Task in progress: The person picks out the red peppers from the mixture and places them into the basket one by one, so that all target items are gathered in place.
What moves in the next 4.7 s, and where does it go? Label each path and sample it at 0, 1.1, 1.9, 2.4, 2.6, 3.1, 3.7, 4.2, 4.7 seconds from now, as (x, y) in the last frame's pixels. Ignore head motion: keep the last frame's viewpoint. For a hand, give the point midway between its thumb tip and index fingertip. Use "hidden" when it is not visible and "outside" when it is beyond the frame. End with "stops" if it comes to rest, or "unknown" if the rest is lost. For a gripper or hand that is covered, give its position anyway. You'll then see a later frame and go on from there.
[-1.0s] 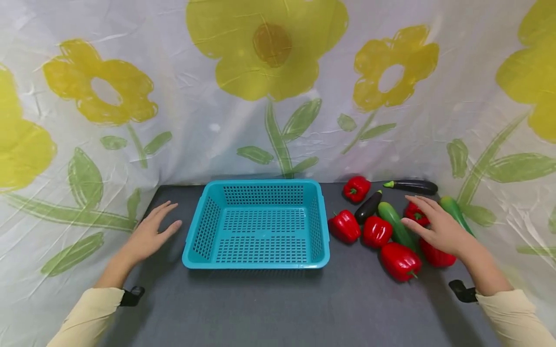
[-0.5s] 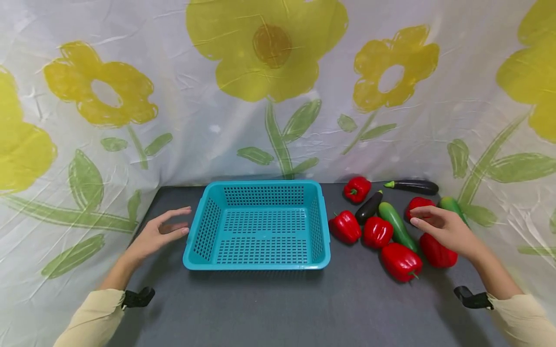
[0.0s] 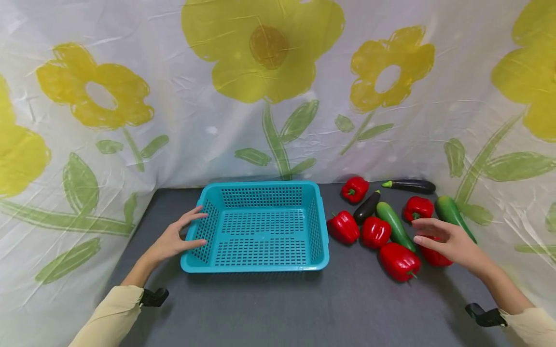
red bell pepper: (399, 261) (398, 261) (399, 260) (400, 255) (402, 254) (398, 244) (383, 233) (377, 222) (368, 214)
right hand: (405, 230) (392, 254) (388, 254) (391, 249) (392, 248) (392, 238) (379, 231) (371, 225) (365, 211)

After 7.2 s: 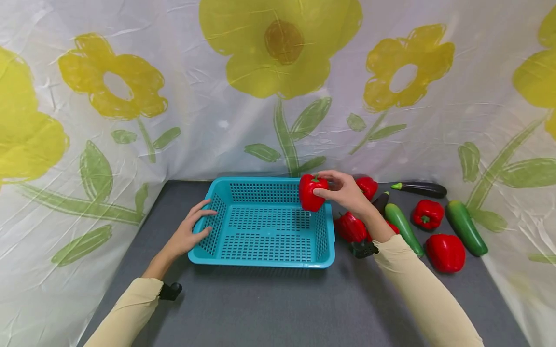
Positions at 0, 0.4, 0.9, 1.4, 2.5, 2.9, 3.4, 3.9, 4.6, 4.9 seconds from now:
red bell pepper: (313, 193) (302, 191) (292, 193) (288, 196) (261, 202) (258, 205) (252, 208) (250, 213) stops
right hand: (309, 183) (298, 181) (290, 184) (284, 186) (257, 193) (253, 197) (248, 202) stops

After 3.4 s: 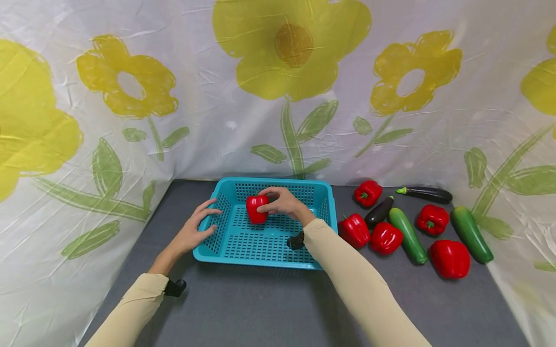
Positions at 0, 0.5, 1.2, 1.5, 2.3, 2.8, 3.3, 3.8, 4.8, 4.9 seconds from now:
right hand: (253, 202) (251, 205) (250, 204) (253, 204) (266, 198) (286, 191) (306, 190) (328, 197) (379, 210) (381, 212)

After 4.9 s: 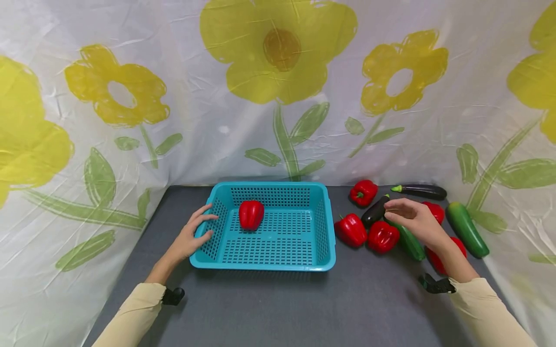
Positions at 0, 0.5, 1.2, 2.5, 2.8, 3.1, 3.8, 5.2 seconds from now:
red bell pepper: (383, 237) (383, 237) (383, 236) (388, 234) (392, 231) (393, 221) (387, 211) (353, 191)
right hand: (377, 211) (381, 222) (375, 228) (375, 227) (380, 223) (381, 214) (376, 205) (343, 186)

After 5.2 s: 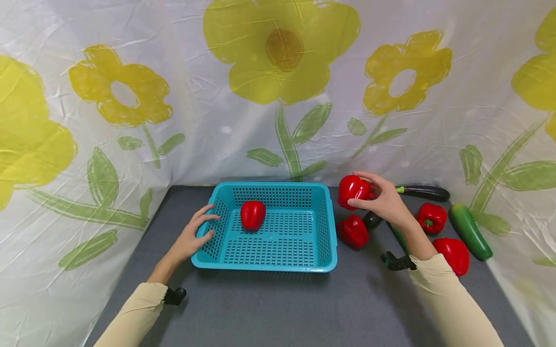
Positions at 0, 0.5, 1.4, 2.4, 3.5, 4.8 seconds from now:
red bell pepper: (354, 192) (335, 187) (309, 186) (282, 194) (277, 212) (276, 216)
right hand: (345, 186) (326, 184) (300, 182) (272, 191) (266, 209) (269, 206)

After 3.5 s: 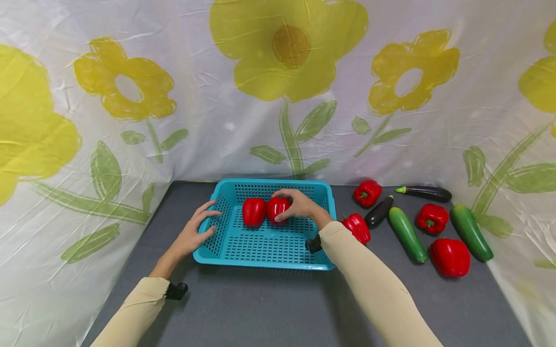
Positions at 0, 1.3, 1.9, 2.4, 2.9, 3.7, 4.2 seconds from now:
right hand: (268, 207) (271, 204) (286, 193) (301, 185) (329, 185) (359, 208) (364, 215)

